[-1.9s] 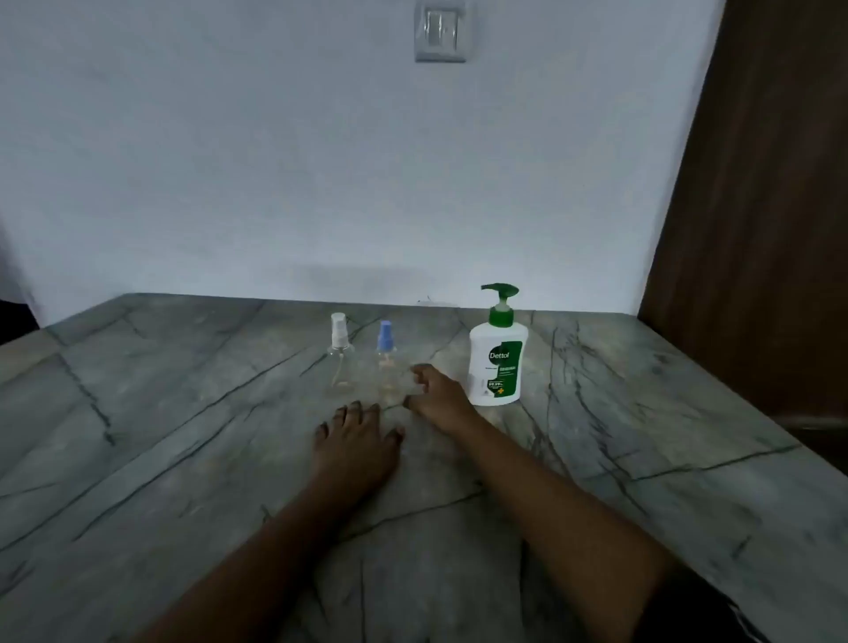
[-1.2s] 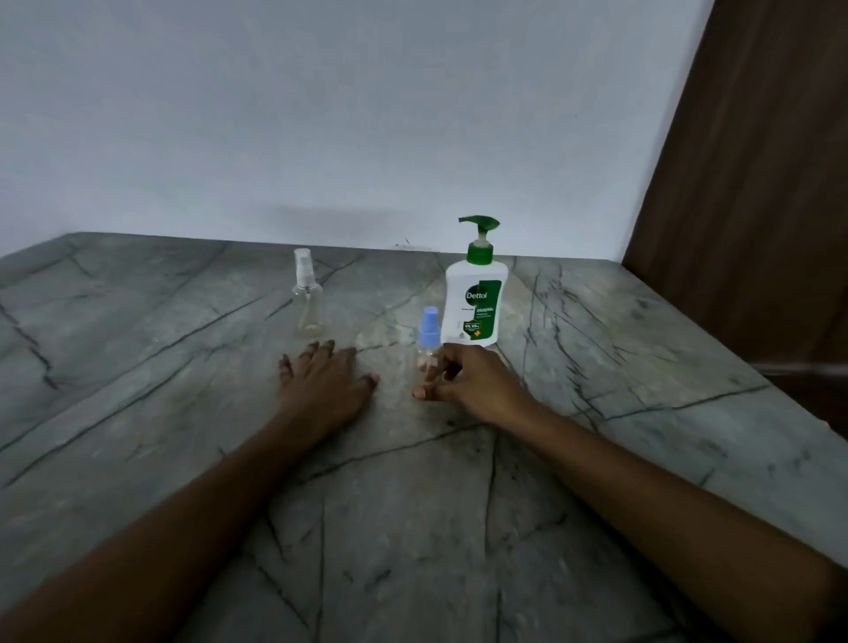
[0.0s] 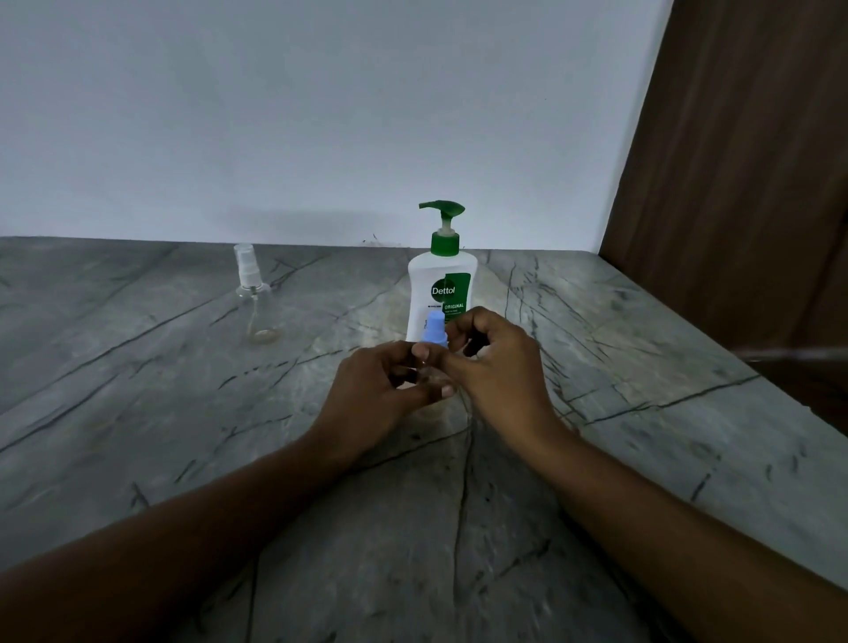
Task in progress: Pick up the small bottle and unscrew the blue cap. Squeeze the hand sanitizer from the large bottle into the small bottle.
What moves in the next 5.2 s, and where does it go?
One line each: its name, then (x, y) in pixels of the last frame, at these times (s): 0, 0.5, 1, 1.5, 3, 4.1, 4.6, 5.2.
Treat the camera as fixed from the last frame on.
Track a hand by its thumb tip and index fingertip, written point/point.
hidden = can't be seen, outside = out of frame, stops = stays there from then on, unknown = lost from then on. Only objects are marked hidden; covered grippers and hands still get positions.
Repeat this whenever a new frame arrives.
blue spray cap with tube: (436, 329) (428, 332) (433, 332) (432, 331) (435, 329) (553, 240) (545, 364) (544, 364)
left hand: (451, 387)/(448, 358) (445, 381)/(445, 365) (450, 387)/(449, 361) (451, 387)/(450, 364) (451, 388)/(445, 361) (453, 393)/(447, 359) (458, 395)/(449, 359) (445, 383)/(417, 339)
right hand: (414, 345)/(442, 338) (425, 339)/(424, 330) (411, 348)/(432, 337) (420, 350)/(437, 333) (419, 349)/(440, 326) (537, 248)/(538, 241) (524, 370)/(549, 376) (520, 358)/(555, 357)

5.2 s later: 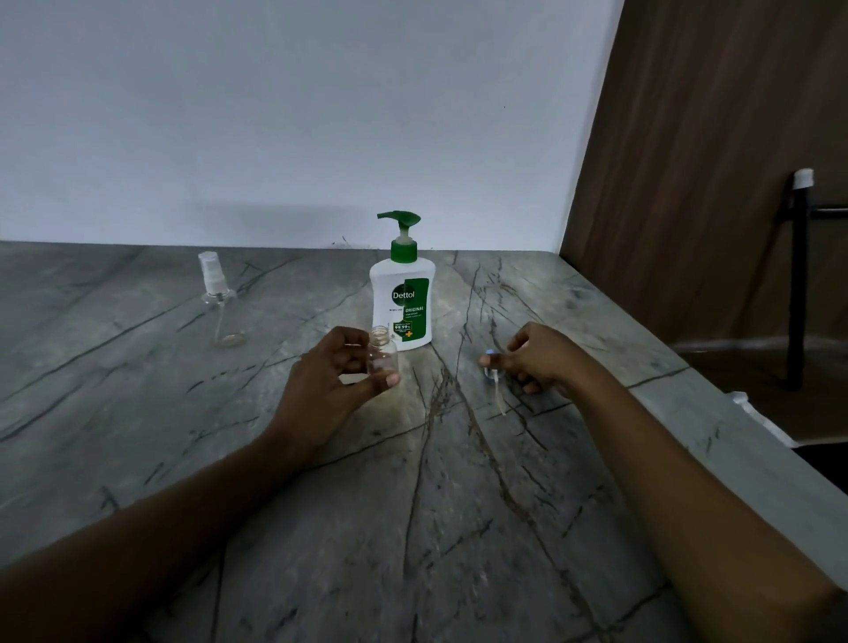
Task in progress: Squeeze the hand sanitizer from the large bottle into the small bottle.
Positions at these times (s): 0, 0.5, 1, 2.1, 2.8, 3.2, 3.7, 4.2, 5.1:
small clear bottle: (382, 362) (334, 321) (330, 318) (348, 273) (359, 270) (357, 269) (365, 285) (360, 264) (366, 274)
white Dettol pump bottle: (401, 293) (401, 293) (407, 311) (412, 322) (409, 322) (401, 318) stops
left hand: (401, 380)/(377, 340) (349, 324)/(333, 300) (351, 321)/(337, 294) (367, 270)/(364, 253) (382, 281)/(377, 238) (383, 287)/(375, 237) (386, 302)/(379, 262) (385, 283)/(377, 235) (387, 288)/(379, 249)
right hand: (474, 355)/(507, 354) (401, 273)/(423, 233) (398, 315)/(407, 284) (430, 256)/(423, 240) (422, 262)/(416, 243) (419, 252)/(413, 241) (417, 277)/(420, 261) (417, 264)/(414, 238) (427, 263)/(418, 255)

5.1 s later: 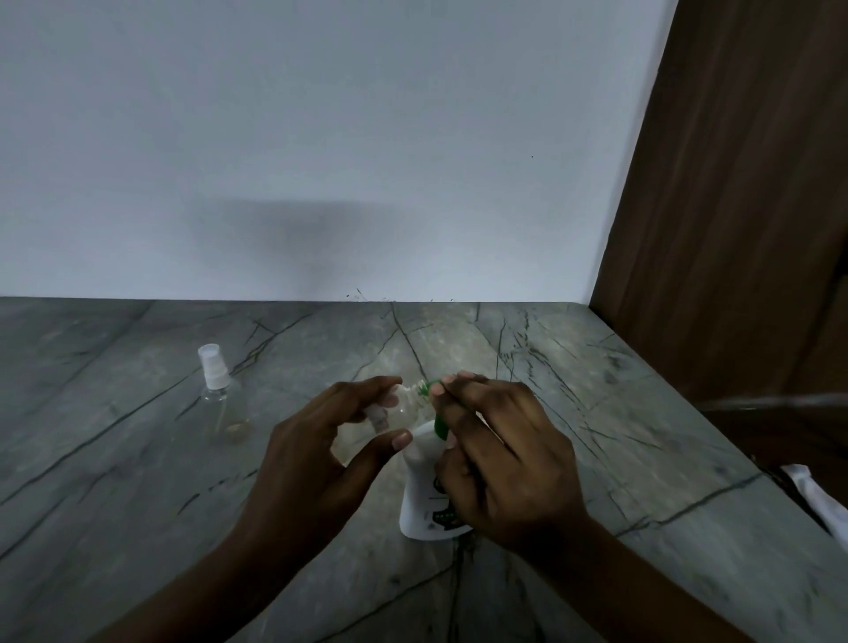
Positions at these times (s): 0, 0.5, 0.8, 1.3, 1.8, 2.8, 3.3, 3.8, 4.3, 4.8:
right hand: (462, 407)/(448, 381) (454, 412)/(451, 371) (441, 433)/(442, 387) (458, 407)/(448, 371) (447, 424)/(445, 386) (436, 435)/(438, 385) (453, 414)/(448, 370) (442, 427)/(444, 386) (454, 411)/(448, 369) (444, 433)/(443, 386)

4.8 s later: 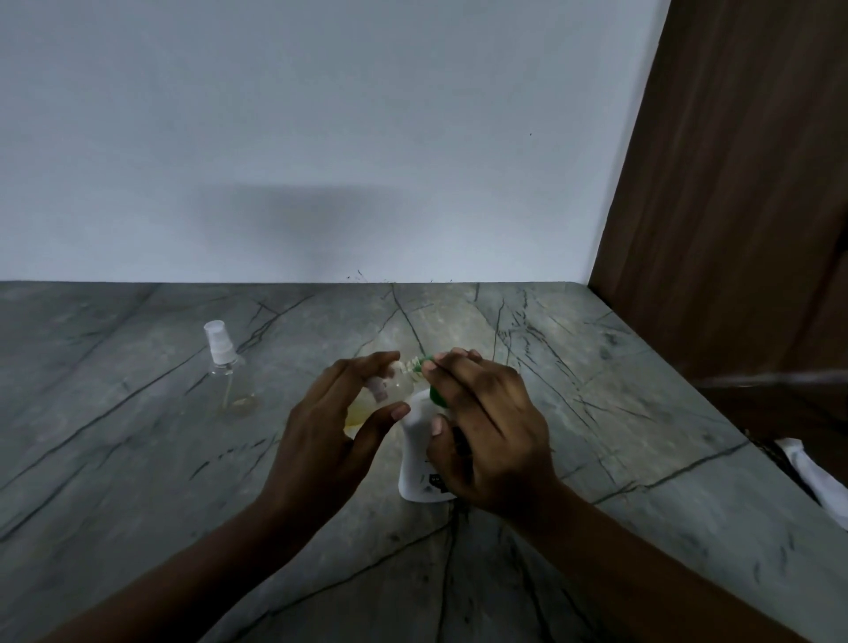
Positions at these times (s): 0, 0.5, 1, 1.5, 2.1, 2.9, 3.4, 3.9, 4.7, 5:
right hand: (438, 397)/(437, 354) (450, 376)/(440, 340) (438, 393)/(437, 353) (448, 378)/(441, 338) (441, 390)/(435, 349) (441, 390)/(437, 352) (449, 378)/(439, 340) (440, 389)/(438, 353) (447, 382)/(440, 344) (437, 393)/(438, 353)

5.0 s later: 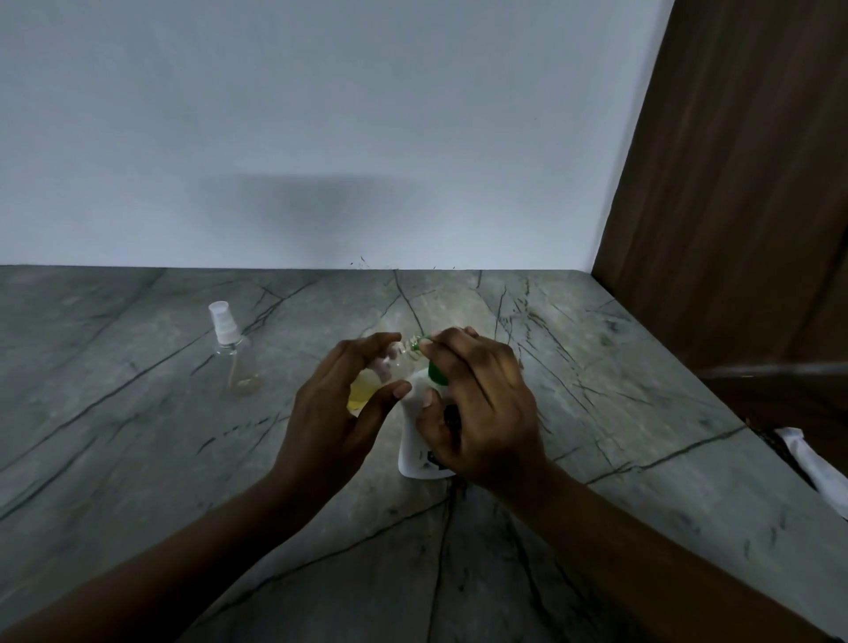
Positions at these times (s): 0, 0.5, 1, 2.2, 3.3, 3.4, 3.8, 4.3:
right hand: (434, 371)/(436, 332) (444, 357)/(438, 320) (440, 366)/(436, 334) (434, 364)/(431, 337) (445, 356)/(433, 317) (446, 353)/(434, 317) (449, 364)/(435, 332) (448, 353)/(433, 318)

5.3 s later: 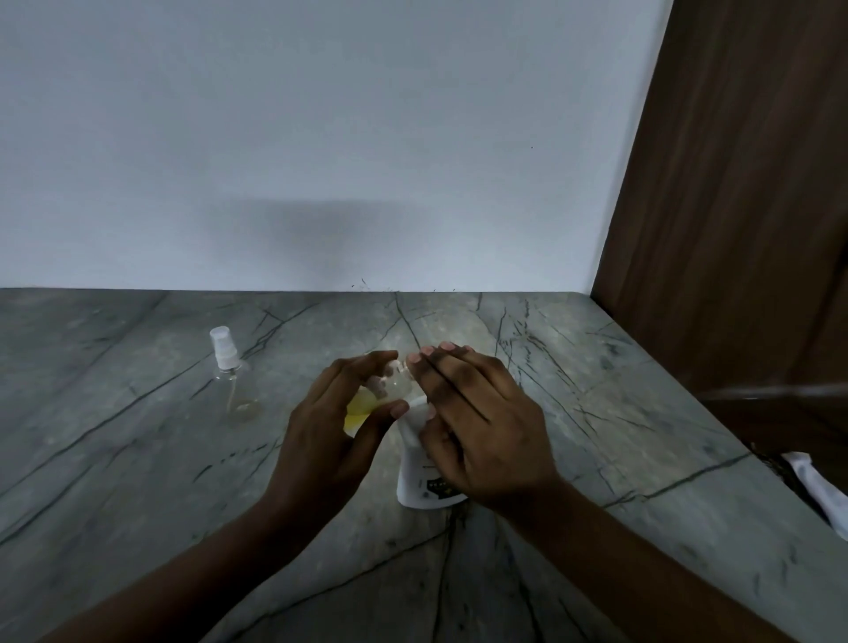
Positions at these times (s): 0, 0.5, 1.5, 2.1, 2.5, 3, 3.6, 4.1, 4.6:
right hand: (435, 388)/(422, 348) (432, 396)/(424, 357) (430, 396)/(423, 359) (448, 375)/(431, 342) stops

